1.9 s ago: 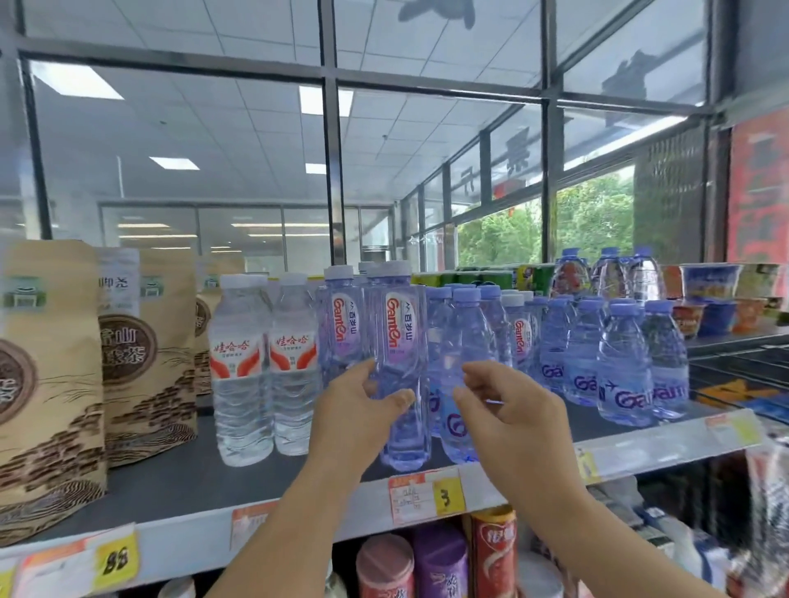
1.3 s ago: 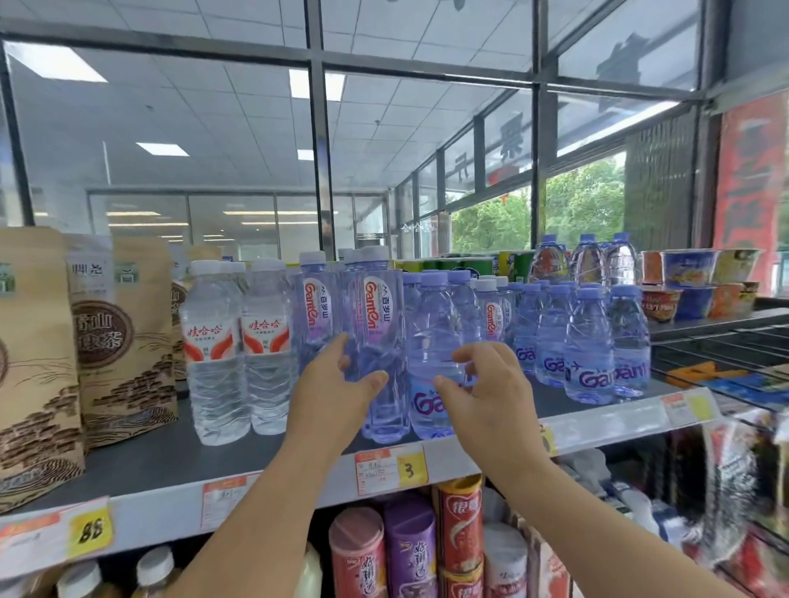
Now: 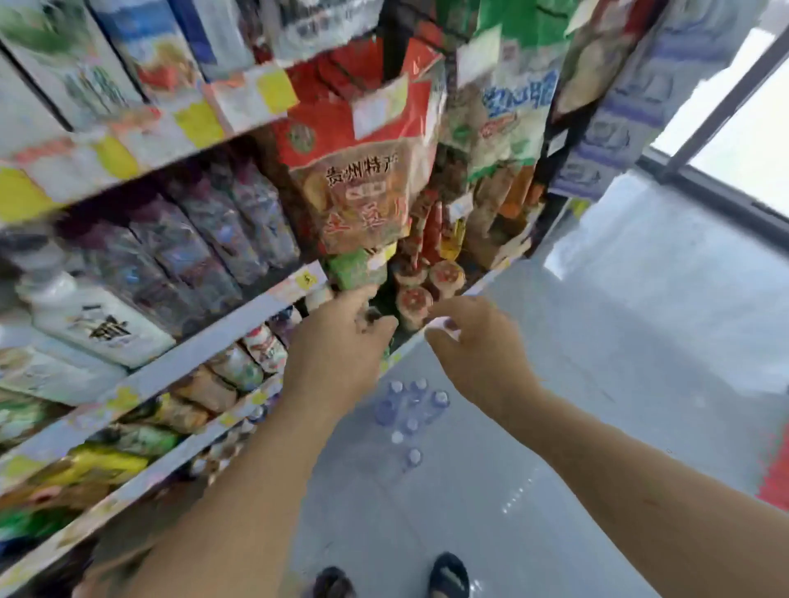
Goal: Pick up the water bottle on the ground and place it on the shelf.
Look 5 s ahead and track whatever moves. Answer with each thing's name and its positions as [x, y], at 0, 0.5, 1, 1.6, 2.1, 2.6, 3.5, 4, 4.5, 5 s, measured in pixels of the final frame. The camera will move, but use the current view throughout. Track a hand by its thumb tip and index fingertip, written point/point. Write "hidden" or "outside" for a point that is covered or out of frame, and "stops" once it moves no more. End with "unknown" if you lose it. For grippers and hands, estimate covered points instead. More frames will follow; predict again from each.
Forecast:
left hand: [393, 314]/[381, 283] [381, 413]/[378, 409] [371, 424]/[370, 409] [442, 272]/[358, 2] unknown
right hand: [433, 330]/[430, 318] [396, 447]/[399, 430] [391, 434]/[394, 423] unknown

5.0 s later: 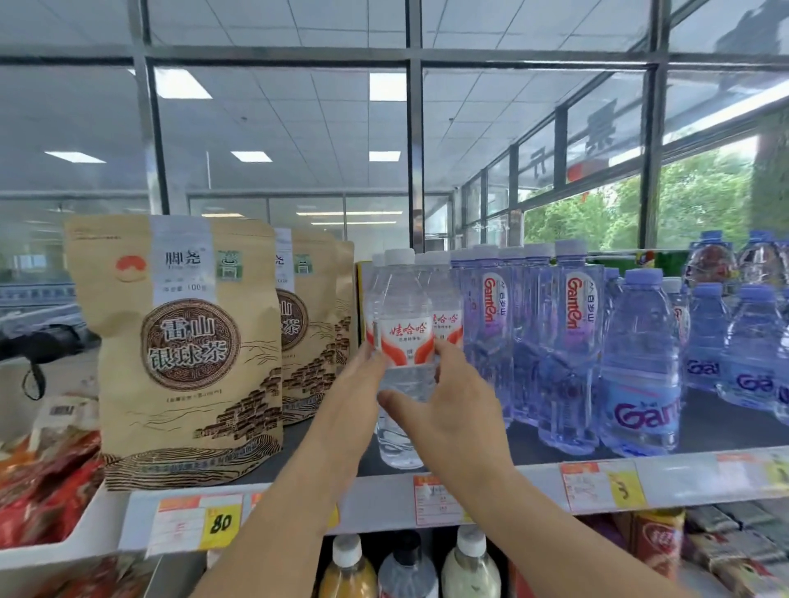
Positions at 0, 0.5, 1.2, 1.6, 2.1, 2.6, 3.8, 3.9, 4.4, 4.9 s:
clear water bottle with red and white label: [404, 358] [396, 357] [368, 347] stops
left hand: [396, 340]/[393, 331] [390, 338]/[391, 313] [570, 385]/[500, 350] outside outside outside outside outside outside outside
right hand: [381, 391]/[418, 348] [376, 396]/[431, 332] [730, 485]/[708, 418] outside outside outside outside outside outside outside

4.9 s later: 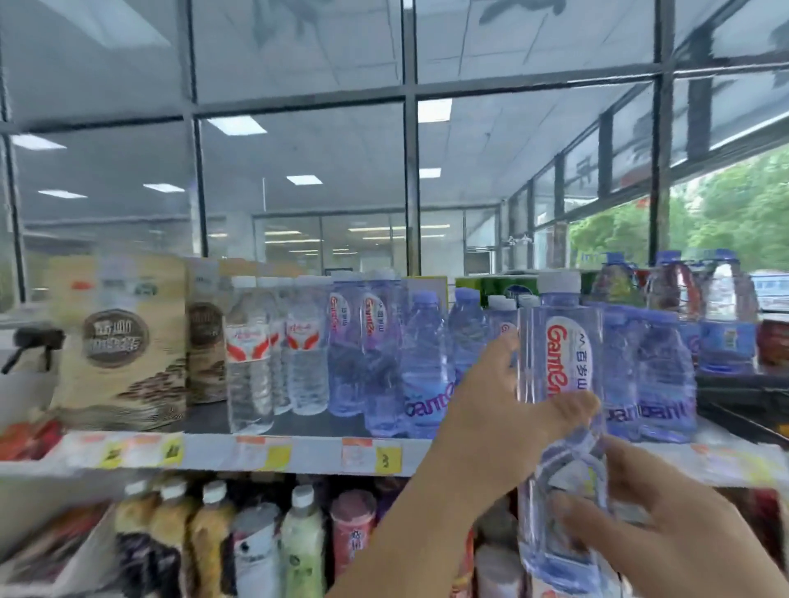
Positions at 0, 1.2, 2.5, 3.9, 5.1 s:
tall square white-capped Ganten bottle: [561, 432] [326, 350] [343, 353] stops
left hand: [600, 400]/[539, 338] [341, 360]/[333, 339] [404, 444]/[395, 388] outside outside
right hand: [544, 505]/[552, 432] [360, 376]/[377, 354] [409, 455]/[425, 425] outside outside

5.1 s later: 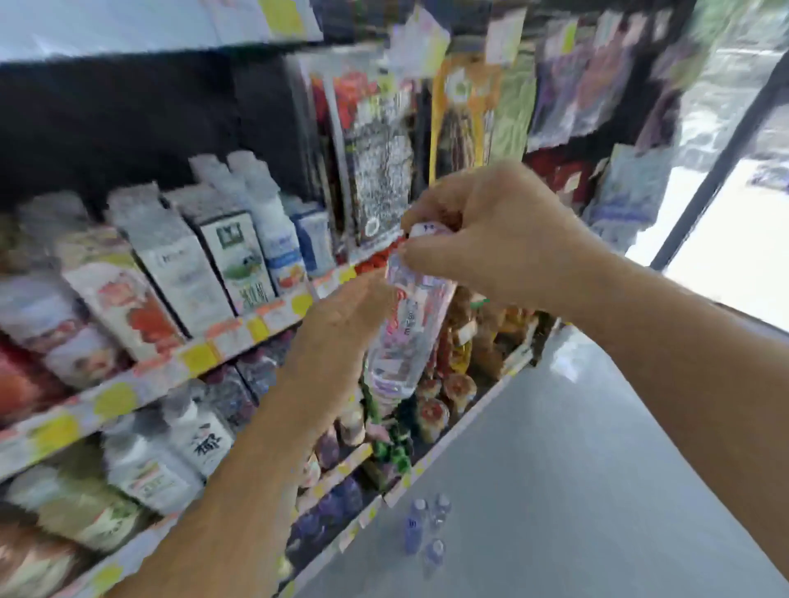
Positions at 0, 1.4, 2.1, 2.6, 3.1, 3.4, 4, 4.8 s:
small square white-capped Ganten bottle: [411, 314] outside outside outside outside outside outside hidden
left hand: [399, 282]/[406, 273] outside outside outside outside outside outside [410, 426]/[406, 420]
right hand: [412, 248]/[410, 239] outside outside outside outside outside outside [456, 452]/[451, 446]

